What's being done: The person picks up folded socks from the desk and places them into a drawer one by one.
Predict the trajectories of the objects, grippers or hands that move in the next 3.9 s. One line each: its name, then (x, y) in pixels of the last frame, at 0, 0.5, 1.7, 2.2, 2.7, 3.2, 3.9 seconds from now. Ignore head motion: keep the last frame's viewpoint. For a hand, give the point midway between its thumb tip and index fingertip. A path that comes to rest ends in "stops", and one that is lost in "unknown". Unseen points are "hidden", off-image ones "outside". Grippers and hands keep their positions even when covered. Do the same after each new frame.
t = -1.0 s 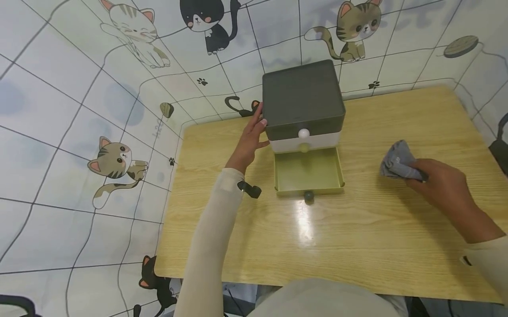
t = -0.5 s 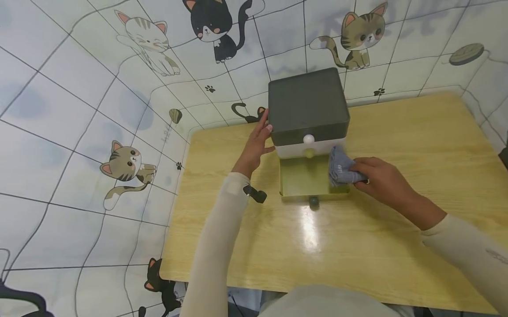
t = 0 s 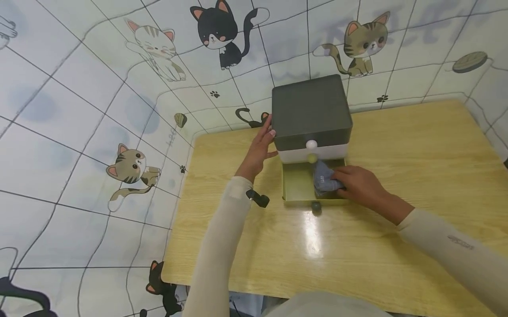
folded blue-gray socks: (325, 178) (314, 179) (318, 178) (318, 178) (318, 178) (318, 178) hidden
green plastic drawer with dark knob: (314, 185) (314, 185) (314, 185) (314, 185) (316, 184) (314, 177) (313, 167)
right hand: (338, 185) (326, 184) (336, 211) (322, 212) (320, 208) (318, 200) (315, 174)

